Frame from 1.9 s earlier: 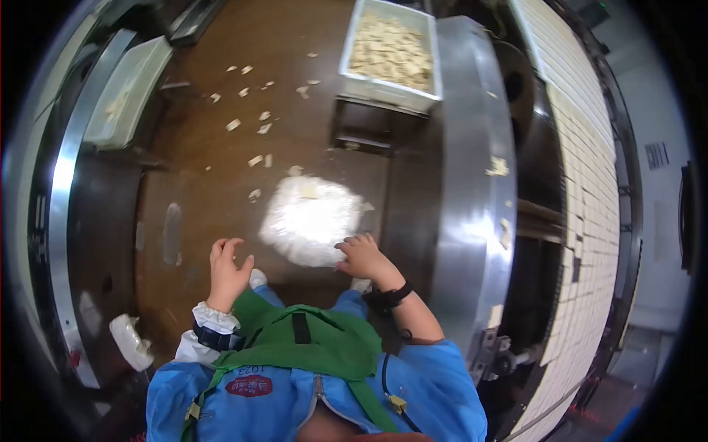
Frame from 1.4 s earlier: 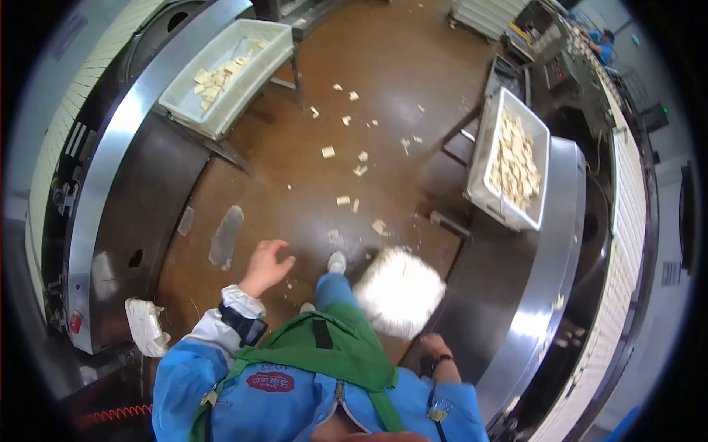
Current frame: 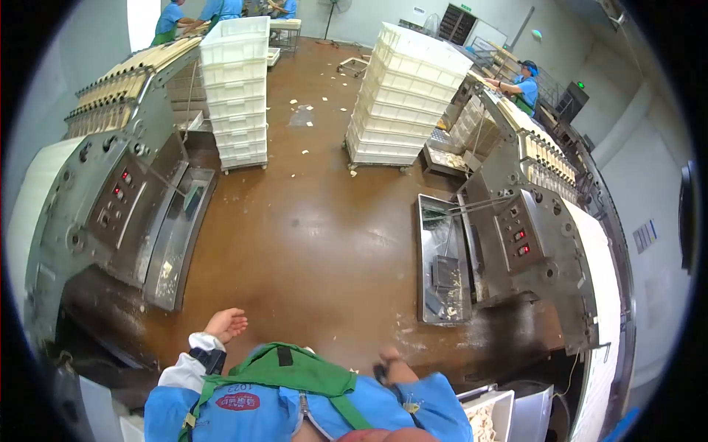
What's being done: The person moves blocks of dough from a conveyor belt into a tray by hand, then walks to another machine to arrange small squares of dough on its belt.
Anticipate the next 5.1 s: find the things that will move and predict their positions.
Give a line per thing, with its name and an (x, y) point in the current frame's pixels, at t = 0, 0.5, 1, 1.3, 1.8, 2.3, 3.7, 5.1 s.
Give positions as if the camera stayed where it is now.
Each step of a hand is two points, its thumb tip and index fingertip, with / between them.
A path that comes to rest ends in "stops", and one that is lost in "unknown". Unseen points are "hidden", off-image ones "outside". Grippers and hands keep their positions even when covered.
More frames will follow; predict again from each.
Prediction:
left hand: (238, 310)/(241, 313) (269, 144)/(270, 147) (308, 67)/(308, 69) (313, 50)/(313, 52) (362, 32)/(362, 34) (374, 52)/(374, 53) (473, 77)/(473, 76) (480, 76)/(479, 78)
right hand: (377, 349)/(379, 351) (343, 194)/(352, 193) (353, 125)/(355, 129) (312, 32)/(309, 29) (348, 15)/(348, 16) (379, 24)/(378, 25) (485, 87)/(492, 90) (493, 86)/(497, 90)

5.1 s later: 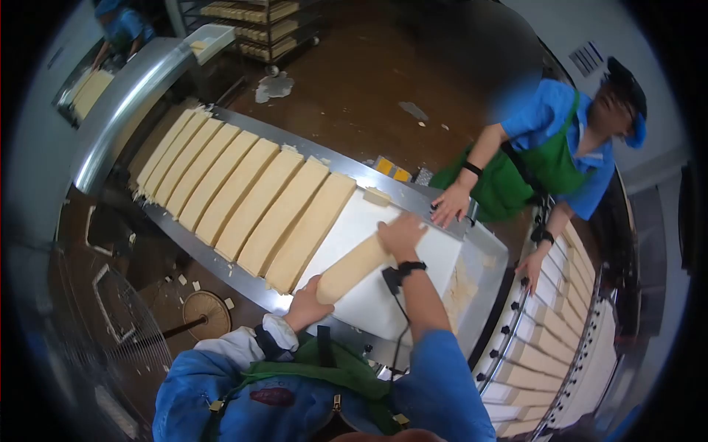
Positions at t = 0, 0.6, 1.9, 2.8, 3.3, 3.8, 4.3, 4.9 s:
long block of stacked dough: (358, 264) (424, 323) (509, 415) hidden hidden hidden hidden hidden
long block of stacked dough: (283, 217) (283, 217) (283, 217) (283, 217) (315, 243) (325, 246) (373, 295) (483, 417)
left hand: (332, 306)/(319, 276) (383, 322)/(392, 298) (493, 413)/(501, 401) (354, 330)/(350, 315) (300, 294)/(280, 266) (311, 296)/(291, 266) (336, 307)/(337, 275) (468, 425)/(485, 405)
right hand: (382, 227)/(406, 217) (453, 337)/(463, 321) (494, 430)/(502, 427) (456, 356)/(464, 348) (332, 204)/(348, 185) (343, 200)/(360, 191) (403, 317)/(419, 285) (494, 432)/(511, 421)

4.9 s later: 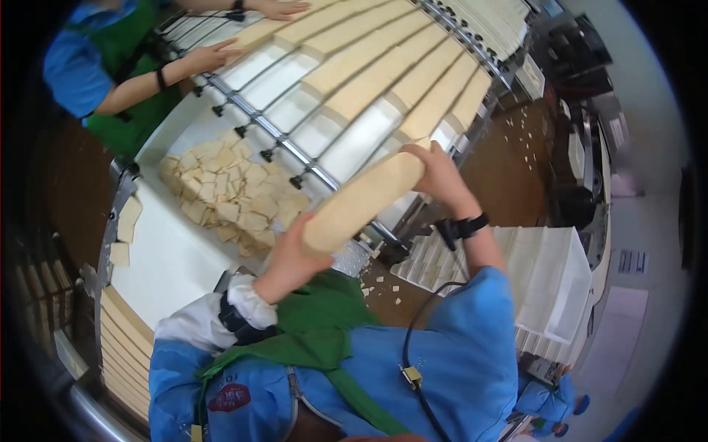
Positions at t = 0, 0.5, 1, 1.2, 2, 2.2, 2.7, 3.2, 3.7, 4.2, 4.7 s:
long block of stacked dough: (364, 199) (439, 173) (448, 153) (445, 144) hidden hidden hidden hidden hidden hidden hidden
long block of stacked dough: (132, 357) (132, 357) (132, 357) (132, 357) (132, 357) (141, 338) (149, 342) (157, 307) (175, 277) (334, 165) (372, 122)
small square dough offcut: hidden hidden (399, 201) (365, 212) hidden hidden hidden hidden hidden hidden hidden
left hand: (330, 258)/(314, 215) (420, 222)/(403, 189) (398, 210)/(390, 182) (361, 217)/(348, 186) (185, 365)/(180, 373) (174, 365)/(169, 372) (171, 365)/(164, 366) (179, 345)/(157, 336) (181, 314)/(161, 304) (313, 221)/(293, 189) (349, 162)/(329, 145)
right hand: (409, 183)/(403, 150) (462, 146)/(453, 119) (419, 192)/(425, 162) (408, 188)/(422, 154) (164, 369)/(147, 366) (137, 354)/(121, 343) (115, 324)/(103, 309) (141, 268)/(140, 238) (190, 246)/(172, 236) (378, 141)/(361, 116) (363, 147)/(355, 124)

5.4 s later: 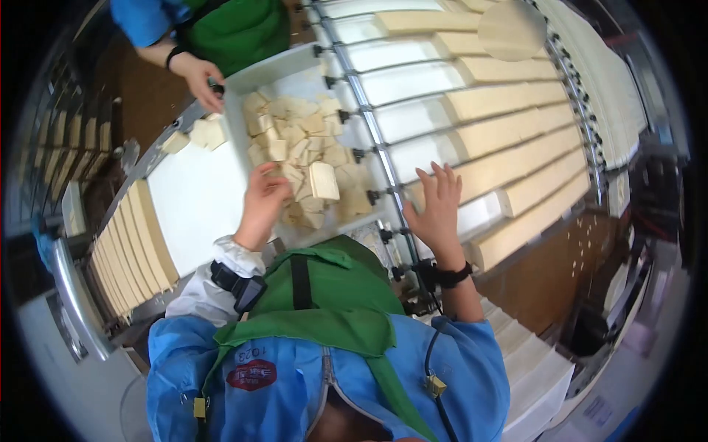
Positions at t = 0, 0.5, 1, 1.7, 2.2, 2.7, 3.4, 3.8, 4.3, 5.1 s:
long block of stacked dough: (150, 235) (150, 235) (171, 233) (203, 216) (210, 219) (357, 137) (410, 113) (435, 111) (435, 111) hidden
small square dough offcut: hidden hidden hidden hidden hidden hidden (325, 134) (324, 135) (296, 171) hidden
short stack of dough squares: hidden hidden hidden hidden hidden hidden (362, 124) (356, 122) (451, 145) hidden
left hand: (288, 186)/(275, 164) (185, 277)/(173, 277) (170, 278)/(164, 272) (180, 269)/(166, 250) (196, 253)/(181, 234) (313, 177)/(295, 136) (334, 136)/(317, 118) (326, 142)/(315, 116) (287, 175)/(262, 147) (204, 237)/(183, 226)
right hand: (412, 201)/(418, 172) (188, 233)/(175, 222) (139, 213)/(135, 191) (184, 190)/(203, 159) (221, 196)/(211, 187) (416, 129)/(406, 97) (376, 135)/(393, 128) (349, 141)/(383, 101) (442, 157)/(469, 129) (326, 145)/(335, 111)

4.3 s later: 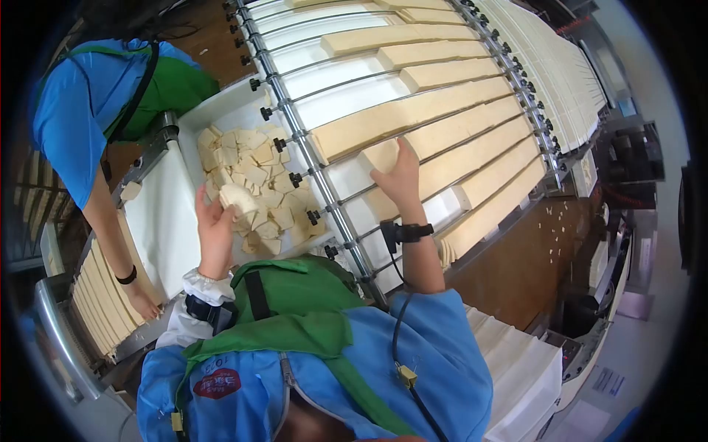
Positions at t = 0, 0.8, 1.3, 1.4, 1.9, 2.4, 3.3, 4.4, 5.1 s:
long block of stacked dough: (114, 283) (114, 283) (135, 267) (139, 270) (137, 268) (169, 257) (387, 254) (428, 222) hidden
left hand: (229, 205)/(206, 181) (168, 268)/(149, 259) (152, 312)/(138, 310) (151, 311)/(138, 308) (147, 304)/(138, 297) (159, 294)/(143, 274) (358, 305)/(354, 264) (284, 243)/(279, 217) (151, 318)/(143, 321)
right hand: (375, 169)/(399, 138) (257, 174)/(259, 143) (110, 258)/(100, 240) (110, 253)/(101, 234) (107, 245)/(106, 225) (187, 254)/(173, 220) (434, 232)/(423, 205) (376, 245)/(377, 226) (116, 295)/(108, 286)

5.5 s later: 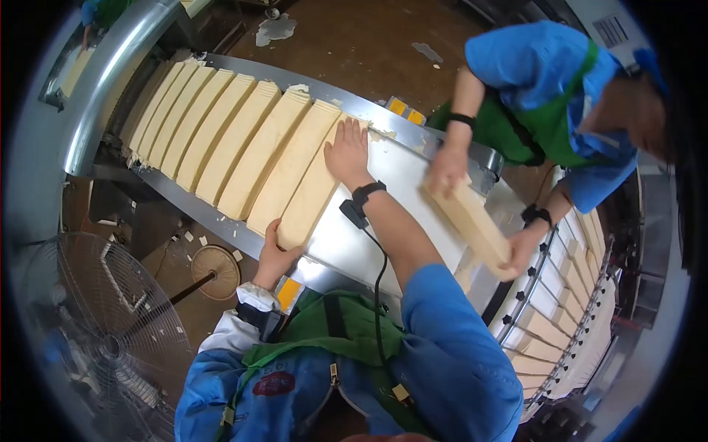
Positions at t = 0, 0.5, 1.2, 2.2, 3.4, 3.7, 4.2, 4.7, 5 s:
long block of stacked dough: (315, 190) (348, 208) (415, 258) (548, 304) hidden hidden hidden hidden hidden
long block of stacked dough: (263, 152) (263, 152) (263, 152) (263, 152) (263, 152) (296, 184) (304, 191) (373, 228) (383, 254)
left hand: (301, 248)/(281, 220) (330, 259)/(313, 227) (394, 271)/(398, 244) (547, 300)/(548, 292) (294, 256)/(283, 242) (278, 238)/(258, 216) (286, 239)/(264, 211) (325, 261)/(323, 228) (340, 266)/(346, 229)
right hand: (327, 143)/(342, 121) (373, 153)/(391, 145) (470, 286)/(477, 267) (532, 363)/(546, 353) (416, 339)/(417, 326) (296, 193)/(304, 161) (312, 129)/(331, 117) (415, 200)/(445, 200) (413, 283)/(440, 242)

